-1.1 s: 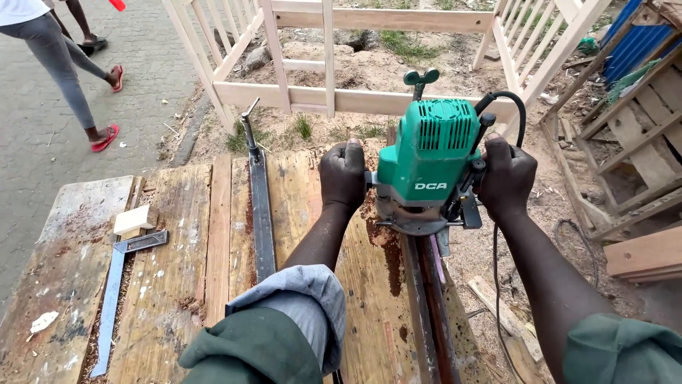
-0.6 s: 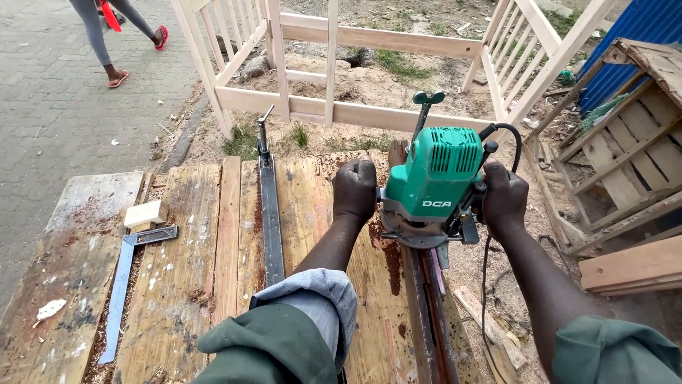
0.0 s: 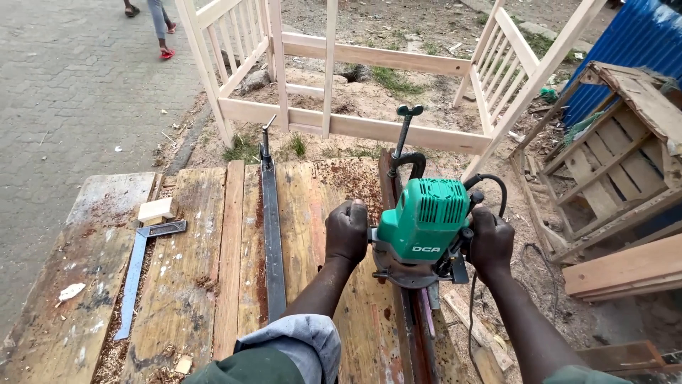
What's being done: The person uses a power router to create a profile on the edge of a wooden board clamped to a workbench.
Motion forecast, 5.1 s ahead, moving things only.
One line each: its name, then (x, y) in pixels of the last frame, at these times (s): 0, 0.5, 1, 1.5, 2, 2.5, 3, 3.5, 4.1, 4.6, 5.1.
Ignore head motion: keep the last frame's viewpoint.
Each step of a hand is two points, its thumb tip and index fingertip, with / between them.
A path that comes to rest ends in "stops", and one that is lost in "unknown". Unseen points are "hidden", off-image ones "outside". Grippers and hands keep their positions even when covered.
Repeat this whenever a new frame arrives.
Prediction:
green DCA power router: (425, 233) (436, 282) (421, 225) (413, 180) (416, 174) (431, 236) outside outside outside (421, 219) (419, 191)
left hand: (358, 202)/(362, 222) (360, 244)/(359, 267) (355, 195)/(360, 214) (354, 157)/(357, 175) (358, 151)/(360, 169) (364, 208)/(367, 228) outside outside (365, 375)/outside (357, 192)/(361, 213) (360, 168)/(363, 185)
right hand: (479, 212)/(471, 227) (499, 248)/(488, 273) (475, 202)/(466, 218) (460, 161)/(452, 178) (464, 158)/(458, 174) (487, 215)/(479, 232) outside outside (555, 382)/outside (477, 197)/(468, 213) (464, 177)/(461, 192)

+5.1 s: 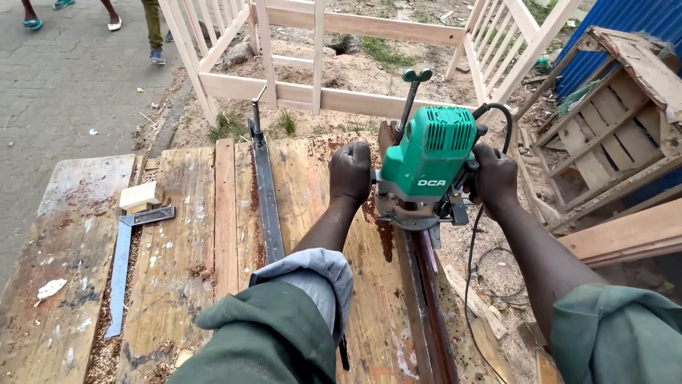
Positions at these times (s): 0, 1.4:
green DCA power router: (428, 166) outside
left hand: (364, 143)/(367, 162) outside
right hand: (477, 148)/(474, 166) outside

